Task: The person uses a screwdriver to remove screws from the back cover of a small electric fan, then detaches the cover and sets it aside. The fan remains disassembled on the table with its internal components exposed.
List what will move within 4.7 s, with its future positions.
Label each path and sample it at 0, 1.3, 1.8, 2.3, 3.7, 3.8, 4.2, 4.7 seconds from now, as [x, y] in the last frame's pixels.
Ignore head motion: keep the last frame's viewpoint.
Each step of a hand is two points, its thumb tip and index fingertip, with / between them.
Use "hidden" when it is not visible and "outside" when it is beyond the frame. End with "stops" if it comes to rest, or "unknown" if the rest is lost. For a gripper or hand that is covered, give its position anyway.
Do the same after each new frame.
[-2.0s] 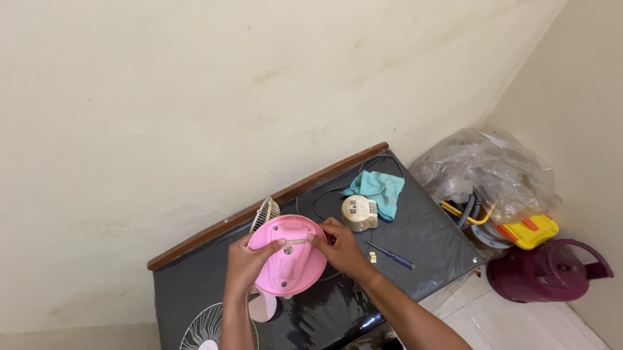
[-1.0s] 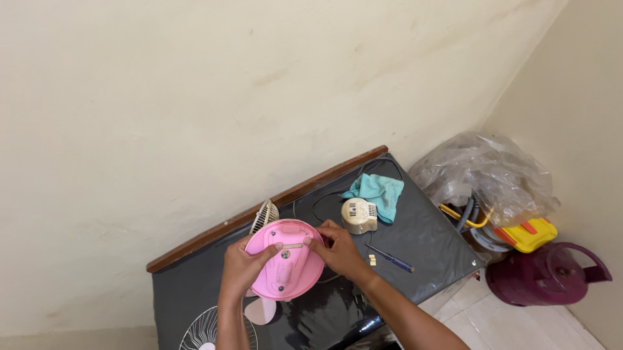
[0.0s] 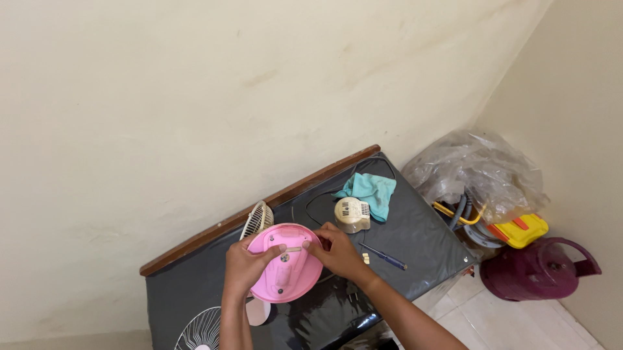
left hand: [283, 248]/[276, 238] [289, 252]/[280, 237] [290, 251]/[288, 232] stops
right hand: [304, 245]/[307, 239] [306, 250]/[308, 242] [287, 254]/[289, 244] [281, 246]/[283, 243] [331, 238]/[327, 239] [332, 244]/[334, 244] [344, 255]/[347, 253] [338, 246]/[327, 248]

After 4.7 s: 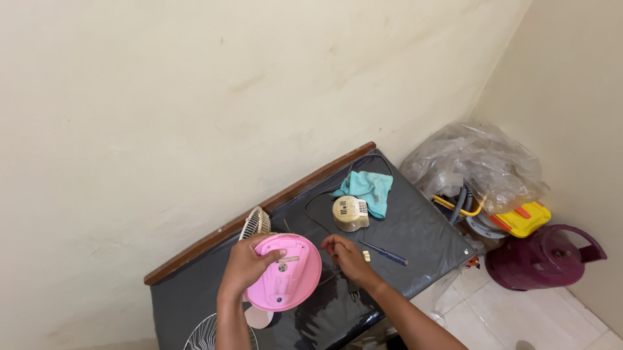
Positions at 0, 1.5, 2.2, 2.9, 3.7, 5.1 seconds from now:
right hand: [333, 245]/[323, 248] [297, 248]/[298, 252] [309, 249]/[303, 236] [330, 239]/[329, 240] [310, 250]/[309, 244] [303, 247]/[301, 235]

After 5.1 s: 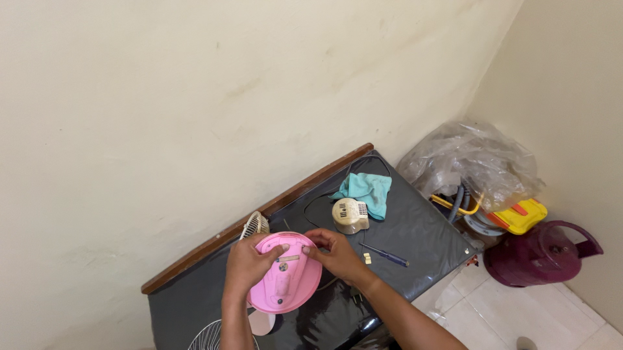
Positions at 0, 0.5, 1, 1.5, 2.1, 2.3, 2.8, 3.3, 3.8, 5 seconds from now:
small fan with pink base: [283, 271] [286, 273] [292, 275] [301, 274] stops
blue-handled screwdriver: [386, 255] [386, 255] [386, 255] [386, 255] [357, 261] [351, 259] [348, 259] stops
left hand: [286, 249]/[278, 242] [295, 254]/[287, 241] [302, 256]/[294, 244] [313, 253]/[301, 248] stops
right hand: [304, 251]/[302, 238] [304, 251]/[302, 242] [310, 254]/[306, 243] [364, 247]/[368, 233] [363, 271]/[360, 259] [354, 268]/[351, 255] [352, 269]/[348, 256] [352, 269]/[350, 257] [349, 270]/[348, 259] [342, 268]/[351, 266]

